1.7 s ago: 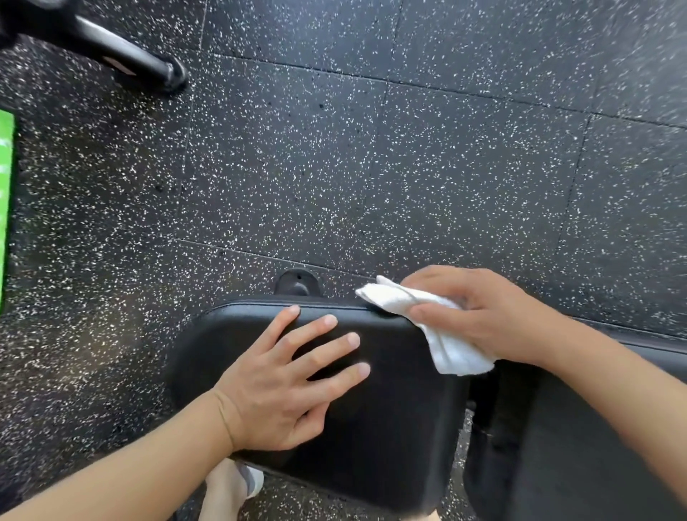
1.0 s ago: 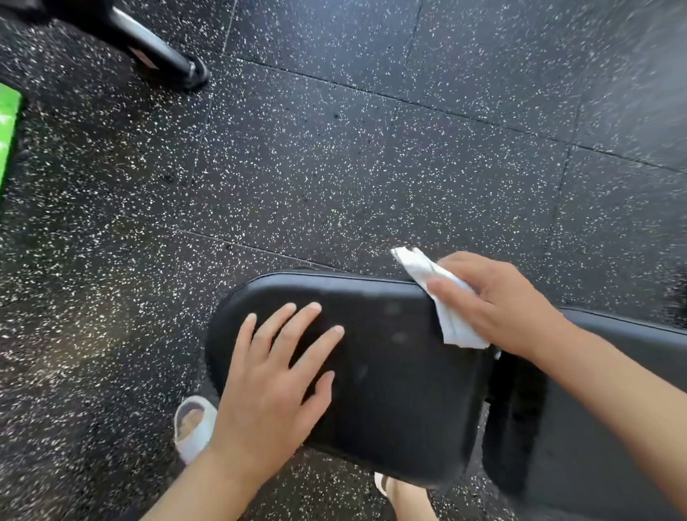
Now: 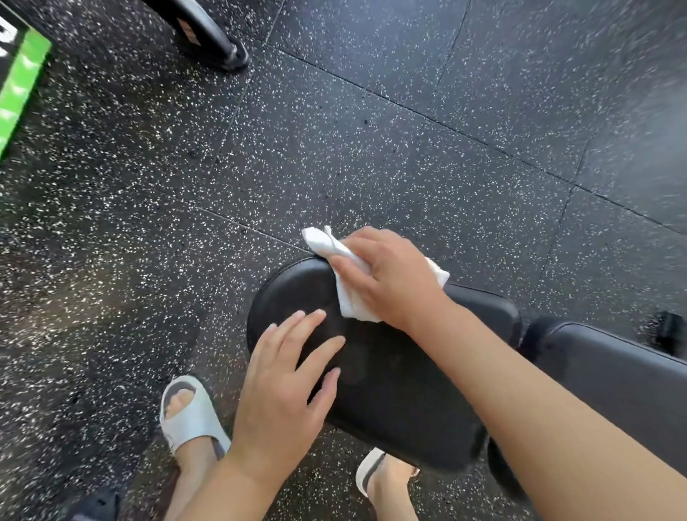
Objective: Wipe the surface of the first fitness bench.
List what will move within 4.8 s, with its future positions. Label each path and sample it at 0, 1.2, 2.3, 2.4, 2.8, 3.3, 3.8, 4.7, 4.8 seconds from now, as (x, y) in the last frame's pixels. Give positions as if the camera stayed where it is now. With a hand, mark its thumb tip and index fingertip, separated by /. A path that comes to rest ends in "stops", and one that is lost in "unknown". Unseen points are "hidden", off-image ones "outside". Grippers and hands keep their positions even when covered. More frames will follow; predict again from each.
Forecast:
white cleaning cloth: (356, 274) (271, 313) (352, 333) (400, 320) (407, 368) (452, 316) (435, 425) (560, 520) outside
left hand: (330, 367)/(335, 337) (208, 383)/(213, 358) (286, 381)/(278, 339) (284, 379)/(279, 339) (329, 322)/(351, 299) (378, 349)/(383, 321) (375, 350)/(387, 323) (465, 422)/(473, 384) (483, 411)/(486, 368)
right hand: (337, 256)/(342, 262) (244, 334)/(253, 311) (332, 357)/(317, 319) (378, 334)/(368, 297) (374, 391)/(372, 353) (448, 307)/(452, 284) (424, 440)/(422, 403) outside/(580, 487) outside/(657, 488)

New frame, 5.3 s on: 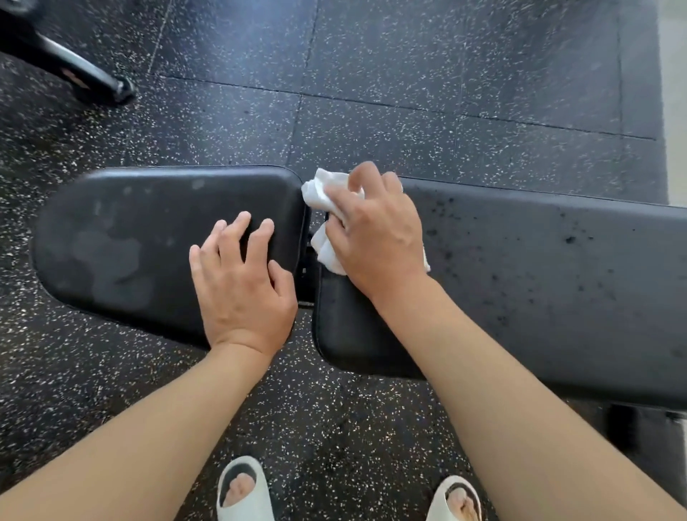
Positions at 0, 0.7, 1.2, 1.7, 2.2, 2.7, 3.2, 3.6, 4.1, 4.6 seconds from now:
white cleaning cloth: (338, 217) (327, 204) (331, 238) (337, 340) (346, 199) (437, 188) (343, 224) (383, 235) (471, 308) (352, 304)
left hand: (270, 264)/(261, 224) (269, 265)/(260, 225) (268, 266)/(260, 226) (267, 267)/(259, 226) (268, 267)/(259, 227) (269, 266)/(258, 226) (268, 266)/(260, 227) (269, 265)/(259, 227) (270, 265)/(261, 226) (285, 278)/(266, 230)
right hand: (341, 211)/(341, 200) (328, 190)/(337, 190) (340, 227)/(342, 219) (334, 336)/(327, 317) (348, 184)/(351, 179) (444, 169)/(439, 155) (353, 216)/(347, 197) (388, 226)/(389, 188) (483, 305)/(481, 266) (368, 299)/(361, 268)

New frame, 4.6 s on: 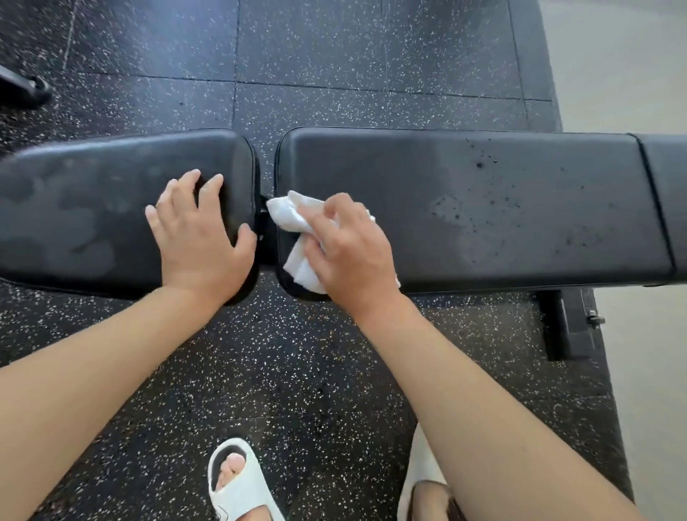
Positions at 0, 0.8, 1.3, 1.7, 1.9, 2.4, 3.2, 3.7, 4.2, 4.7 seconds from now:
white cleaning cloth: (307, 238) (437, 243) (393, 123) (404, 234) (409, 250) (337, 134) (263, 146) (312, 131) (275, 179) (368, 237)
left hand: (242, 227)/(218, 185) (326, 197)/(341, 171) (327, 198)/(339, 169) (327, 199)/(339, 169) (325, 197)/(338, 169) (323, 207)/(331, 177) (333, 216)/(344, 174) (335, 214)/(346, 178) (279, 247)/(296, 253) (298, 197)/(318, 181)
right hand: (321, 231)/(311, 206) (447, 238)/(441, 209) (400, 107)/(399, 108) (409, 229)/(401, 203) (415, 238)/(405, 231) (333, 126)/(341, 134) (241, 126)/(278, 140) (283, 103)/(320, 136) (269, 189)/(274, 179) (381, 244)/(366, 230)

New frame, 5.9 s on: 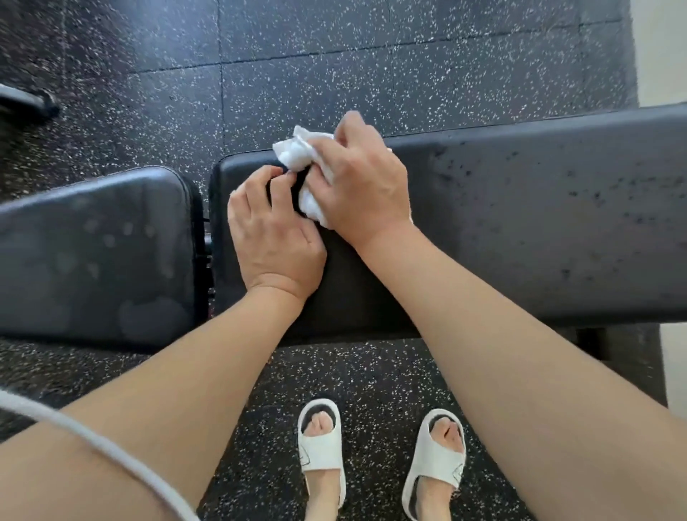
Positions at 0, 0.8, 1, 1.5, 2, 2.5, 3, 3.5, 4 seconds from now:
white cleaning cloth: (313, 174) (325, 187) (359, 182) (348, 230) (366, 261) (483, 250) (365, 271) (361, 131) (447, 191)
left hand: (293, 217)/(287, 182) (298, 202)/(282, 186) (294, 218)/(288, 181) (302, 209)/(288, 176) (292, 218)/(284, 179) stops
right hand: (320, 162)/(308, 134) (326, 188)/(322, 156) (371, 180)/(361, 140) (340, 239)/(342, 212) (370, 266)/(370, 226) (490, 247)/(506, 204) (381, 272)/(375, 241) (369, 127)/(369, 87) (453, 181)/(443, 147)

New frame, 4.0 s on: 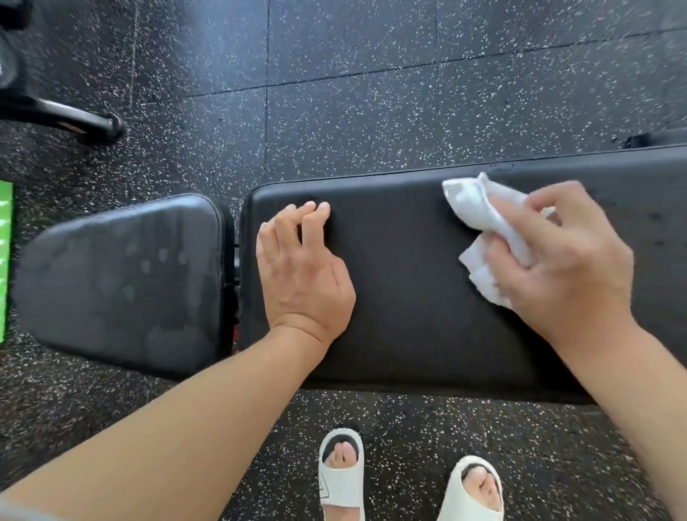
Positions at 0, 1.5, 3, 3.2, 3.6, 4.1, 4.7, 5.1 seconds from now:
white cleaning cloth: (496, 234) (448, 355) (546, 156) (528, 223) (664, 280) (516, 267) (524, 143) outside
left hand: (320, 255)/(318, 210) (337, 270)/(331, 216) (455, 236)/(461, 192) (457, 236)/(462, 193) (457, 235)/(463, 192) (452, 235)/(458, 194) (452, 236)/(456, 191) (446, 240)/(456, 191)
right hand: (504, 223)/(494, 185) (467, 354)/(449, 327) (559, 137)/(558, 131) (534, 229)/(542, 189) (670, 272)/(682, 219) (530, 278)/(526, 251) (522, 144)/(530, 130) outside

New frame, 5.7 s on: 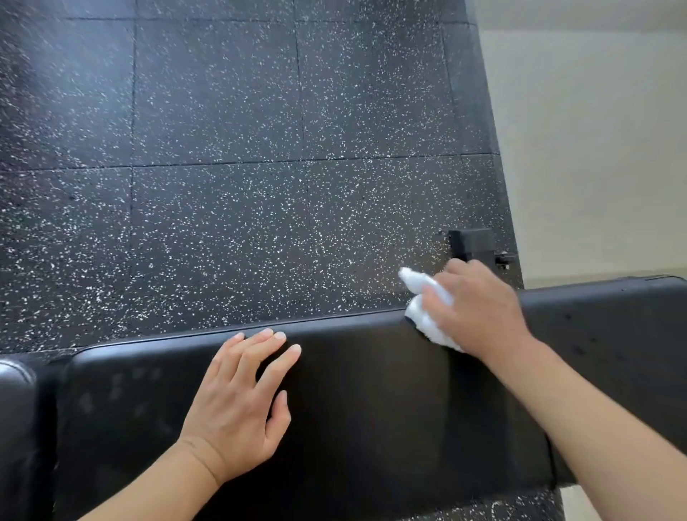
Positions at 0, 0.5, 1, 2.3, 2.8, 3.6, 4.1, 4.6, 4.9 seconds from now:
white cleaning cloth: (429, 306) (265, 319) (434, 308) (323, 319) (114, 344) (172, 417) outside outside outside
left hand: (279, 390)/(291, 344) (281, 392)/(291, 349) (283, 392)/(296, 349) (268, 394)/(280, 352) (85, 447)/(111, 396) (50, 509)/(78, 472) outside outside/(461, 489) (412, 518)/(462, 491)
right hand: (427, 288)/(439, 298) (252, 302)/(277, 322) (414, 279)/(446, 302) (313, 293)/(335, 314) (101, 317)/(134, 339) (173, 407)/(179, 387) outside outside outside

